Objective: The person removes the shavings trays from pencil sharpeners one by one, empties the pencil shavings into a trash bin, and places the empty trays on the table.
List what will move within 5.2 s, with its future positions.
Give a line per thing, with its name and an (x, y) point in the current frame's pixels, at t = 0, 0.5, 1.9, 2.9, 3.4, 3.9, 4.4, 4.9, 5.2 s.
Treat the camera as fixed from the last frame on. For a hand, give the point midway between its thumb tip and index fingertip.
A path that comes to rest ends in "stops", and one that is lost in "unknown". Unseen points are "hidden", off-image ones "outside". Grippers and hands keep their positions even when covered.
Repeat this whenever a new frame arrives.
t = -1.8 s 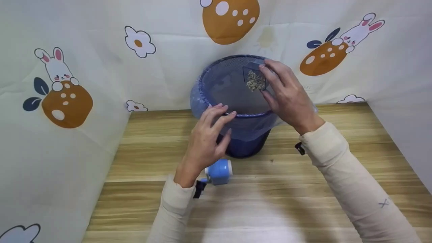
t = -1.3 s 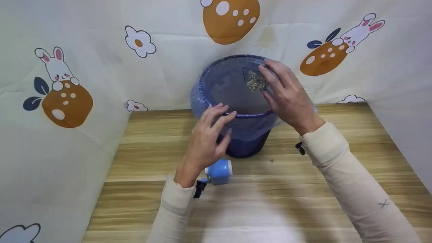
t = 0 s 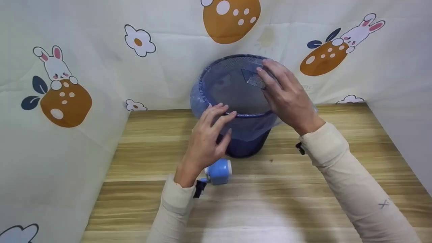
clear plastic shavings tray: (253, 74) (252, 73) (250, 72) (262, 77) (276, 79) (284, 90) (286, 103) (289, 114) (289, 119)
right hand: (259, 79) (258, 79) (256, 83) (267, 82) (281, 84) (286, 95) (289, 109) (291, 120) (292, 125)

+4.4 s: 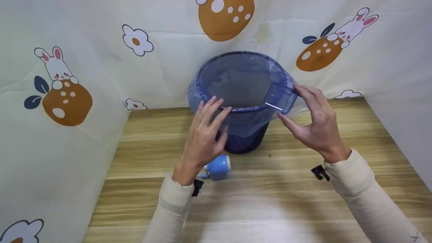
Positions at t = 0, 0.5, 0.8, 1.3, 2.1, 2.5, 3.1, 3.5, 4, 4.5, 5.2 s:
clear plastic shavings tray: (281, 98) (284, 108) (284, 113) (282, 122) (275, 132) (271, 139) (266, 143) (264, 147) (262, 153) (260, 161) (261, 163)
left hand: (225, 119) (223, 120) (221, 121) (217, 124) (215, 129) (213, 131) (210, 133) (208, 133) (207, 134) stops
right hand: (283, 103) (286, 114) (287, 119) (286, 126) (279, 136) (274, 143) (269, 148) (267, 151) (265, 156) (263, 163) (262, 166)

